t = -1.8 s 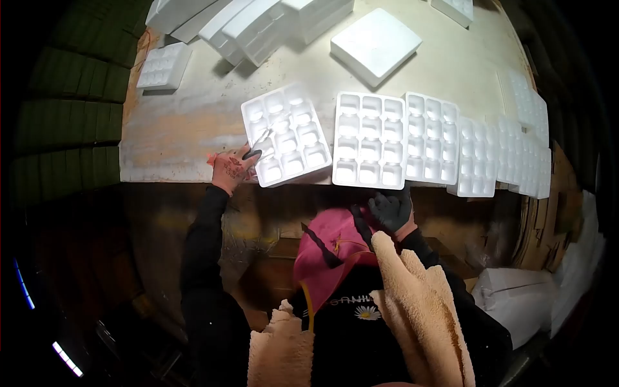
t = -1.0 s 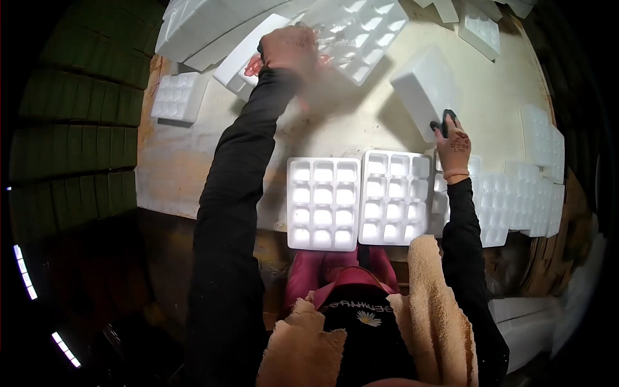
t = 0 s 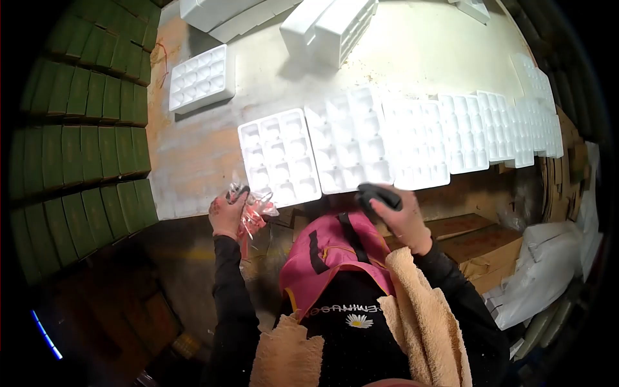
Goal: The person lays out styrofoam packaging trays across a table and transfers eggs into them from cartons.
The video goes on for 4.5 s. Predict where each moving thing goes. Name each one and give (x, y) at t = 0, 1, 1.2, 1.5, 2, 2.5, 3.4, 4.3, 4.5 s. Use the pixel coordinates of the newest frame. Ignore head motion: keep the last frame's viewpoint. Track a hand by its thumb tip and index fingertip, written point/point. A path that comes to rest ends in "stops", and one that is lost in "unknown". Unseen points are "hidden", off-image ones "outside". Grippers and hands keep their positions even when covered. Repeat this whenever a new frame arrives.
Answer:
bunch of red plastic straps with scissors: (254, 211) (147, 249) (152, 265) (167, 253) (172, 260) (160, 269) (119, 209) (180, 37) (131, 107)
white foam egg tray: (346, 29) (173, 133) (187, 170) (209, 209) stops
white foam egg tray: (306, 27) (136, 184) (144, 209) (172, 200) (169, 214) stops
white foam egg tray: (201, 77) (201, 77) (201, 77) (201, 77) (147, 158) (132, 219) (164, 136) stops
white foam egg tray: hidden (337, 14) (337, 14) (337, 14) (337, 14) (337, 14) (337, 14) (305, 12) (241, 56)
left hand: (247, 191)/(238, 191) (132, 234)/(133, 233) (139, 248)/(140, 250) (159, 235)/(162, 236) (164, 242)/(166, 240) (148, 254)/(152, 251) (114, 185)/(112, 169) (165, 40)/(160, 35) (126, 81)/(125, 82)
right hand: (367, 204)/(364, 190) (173, 198)/(161, 191) (174, 216)/(172, 213) (155, 170)/(146, 160) (147, 150)/(133, 154) (119, 208)/(112, 217) (202, 63)/(191, 47) (361, 17)/(363, 19) (317, 55)/(315, 66)

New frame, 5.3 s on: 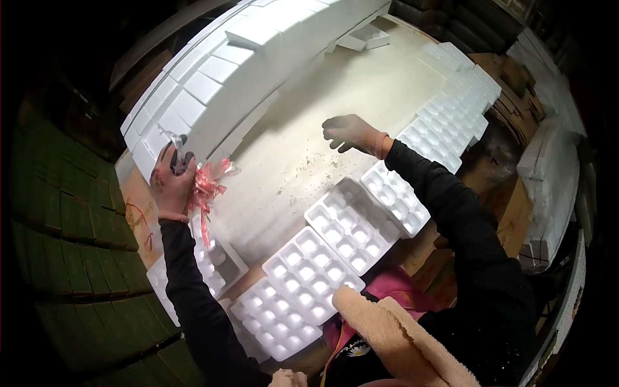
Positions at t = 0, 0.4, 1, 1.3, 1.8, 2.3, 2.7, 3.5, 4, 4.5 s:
bunch of red plastic straps with scissors: (206, 184) (327, 43) (351, 52) (410, 65) (442, 61) (438, 58) (434, 49) outside (390, 5) (417, 29)
left hand: (190, 161)/(176, 144) (324, 28)/(313, 5) (345, 36)/(331, 21) (409, 60)/(403, 59) (379, 10)/outside (325, 65)/(313, 53) (338, 24)/(336, 28) (384, 56)/(383, 48) (366, 15)/(339, 4) (348, 21)/(335, 23)
right hand: (327, 130)/(323, 132) (409, 74)/(404, 78) (428, 48)/(422, 51) (414, 73)/(403, 71) (444, 64)/(440, 61) (434, 58)/(429, 58) (424, 51)/(417, 53) (388, 3)/(382, 1) (389, 3)/(388, 7) (421, 35)/(411, 29)

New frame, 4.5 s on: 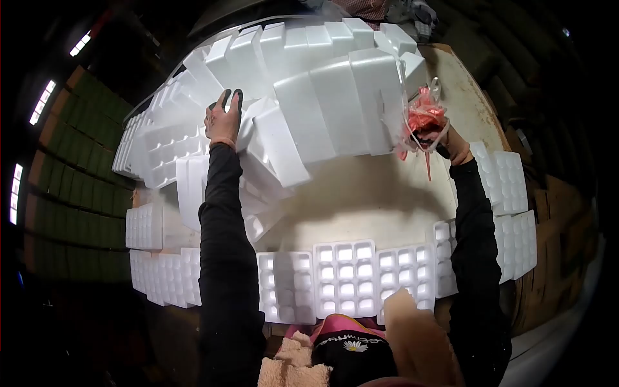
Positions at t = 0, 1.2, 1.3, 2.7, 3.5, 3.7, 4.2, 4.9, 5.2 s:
white foam egg tray: hidden (167, 207) (167, 200) (141, 224) stops
white foam egg tray: hidden hidden hidden (168, 219) (161, 224) (172, 226) (175, 226) stops
white foam egg tray: hidden hidden hidden (157, 212) (153, 222) (141, 205) (140, 220) (135, 203) (111, 215)
white foam egg tray: hidden hidden hidden hidden (88, 228) (88, 228) (100, 219) (110, 212) (117, 203)
left hand: (236, 97)/(228, 96) (181, 224)/(161, 217) (174, 224)/(149, 219) (148, 230)/(146, 232) (155, 246)/(151, 233) (155, 246)/(156, 238) (99, 259)/(106, 240) (108, 219)/(112, 216) (110, 205)/(115, 202)
right hand: (420, 132)/(417, 110) (353, 261)/(330, 233) (335, 273)/(310, 247) (153, 252)/(151, 248) (165, 246)/(154, 240) (150, 231)/(134, 217) (129, 221)/(134, 210) (130, 213)/(135, 210) (108, 228)/(102, 218)

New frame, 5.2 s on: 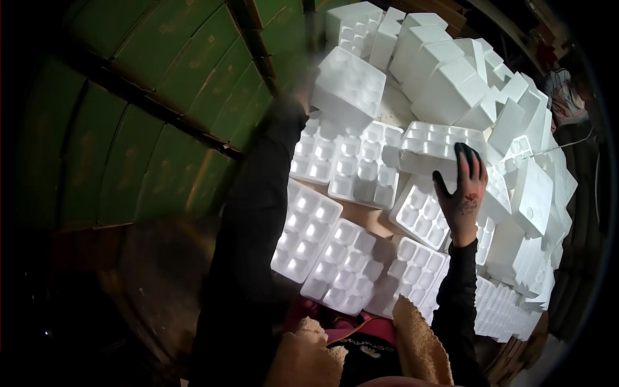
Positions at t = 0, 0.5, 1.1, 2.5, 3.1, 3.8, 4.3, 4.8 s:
white foam egg tray: (442, 150) (447, 149) (391, 86) (401, 98) (401, 98) (401, 98) (401, 98) hidden
white foam egg tray: (348, 87) (329, 80) (327, 75) (351, 86) (355, 85) (355, 85) (355, 85) hidden
white foam egg tray: hidden (490, 185) (490, 185) (490, 185) (481, 239) (508, 268) (511, 303) (533, 249)
white foam egg tray: hidden hidden hidden (478, 182) (478, 182) (478, 182) (506, 201) (493, 142)
left hand: (309, 70)/(313, 73) (291, 61)/(301, 70) (290, 60)/(293, 65) (321, 209)/(315, 184) (452, 204)/(470, 173) (478, 261)/(498, 262) (512, 228)/(526, 226) (529, 197)/(552, 173)
right hand: (440, 180)/(458, 153) (419, 170)/(414, 162) (425, 114)/(418, 105) (351, 117)/(351, 112) (460, 243)/(477, 238) (512, 304)/(515, 283) (499, 341)/(500, 330) (524, 293)/(531, 290)

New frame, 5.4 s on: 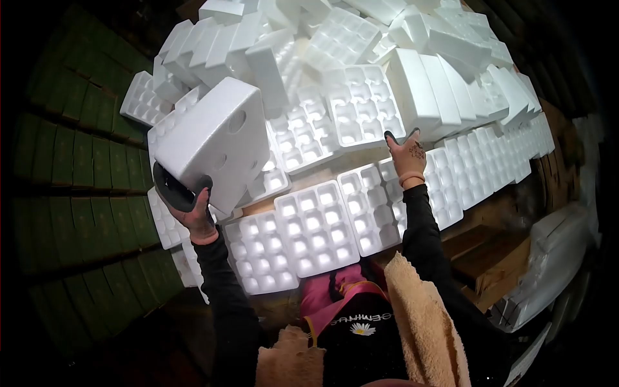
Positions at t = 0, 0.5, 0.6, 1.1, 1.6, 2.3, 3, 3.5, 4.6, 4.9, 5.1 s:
white foam egg tray: (363, 104) (368, 109) (374, 110) (413, 120) hidden hidden hidden hidden hidden hidden hidden
white foam egg tray: (213, 145) (230, 150) (229, 151) (266, 123) (474, 107) (522, 73) (556, 81) (530, 65) (515, 59) stops
white foam egg tray: hidden hidden hidden hidden hidden hidden (525, 58) (525, 58) (506, 60) (506, 57) (503, 56)
white foam egg tray: hidden hidden hidden hidden hidden hidden (539, 84) (539, 84) (541, 77) (538, 73) (538, 72)
left hand: (204, 188)/(162, 168) (227, 200)/(176, 175) (225, 203)/(178, 177) (285, 177)/(235, 150) (520, 166)/(506, 134) (550, 115)/(538, 94) (554, 94)/(562, 90) (538, 115)/(531, 102) (541, 99)/(541, 88) (538, 92)/(538, 81) (539, 88)/(537, 78)
right hand: (393, 141)/(402, 127) (350, 139)/(351, 118) (346, 138)/(351, 115) (385, 173)/(395, 146) (525, 169)/(525, 169) (536, 108)/(537, 102) (565, 101)/(564, 92) (535, 73)/(532, 66) (518, 65)/(515, 64) (515, 63)/(513, 59) (528, 73)/(525, 63)

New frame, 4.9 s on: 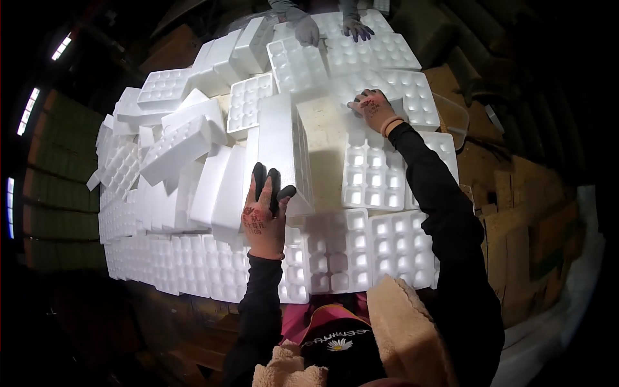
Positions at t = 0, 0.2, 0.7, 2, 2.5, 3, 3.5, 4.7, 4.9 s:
white foam egg tray: (283, 150) (284, 147) (311, 133) (285, 99) (304, 102) (294, 111) stops
white foam egg tray: (251, 164) (251, 164) (263, 166) (293, 170) (305, 173) (271, 188) (271, 188) hidden hidden
white foam egg tray: (230, 192) (230, 192) (230, 192) (230, 192) (230, 192) (232, 199) (211, 174) (244, 120) (225, 131)
white foam egg tray: (209, 186) (209, 186) (209, 186) (209, 186) (209, 186) (209, 186) (201, 197) (251, 189) (222, 205)
left hand: (284, 198)/(271, 174) (271, 192)/(260, 171) (274, 200)/(262, 175) (322, 212)/(317, 196) (327, 218)/(323, 203) (256, 232)/(249, 207) (215, 230)/(200, 217) (288, 223)/(280, 213) (210, 216)/(186, 202)
right hand: (362, 113)/(354, 107) (340, 139)/(336, 115) (355, 187)/(357, 157) (311, 114)/(304, 107) (318, 131)/(316, 128) (281, 210)/(286, 186) (225, 220)/(222, 187) (247, 153)/(245, 133) (213, 173)/(197, 144)

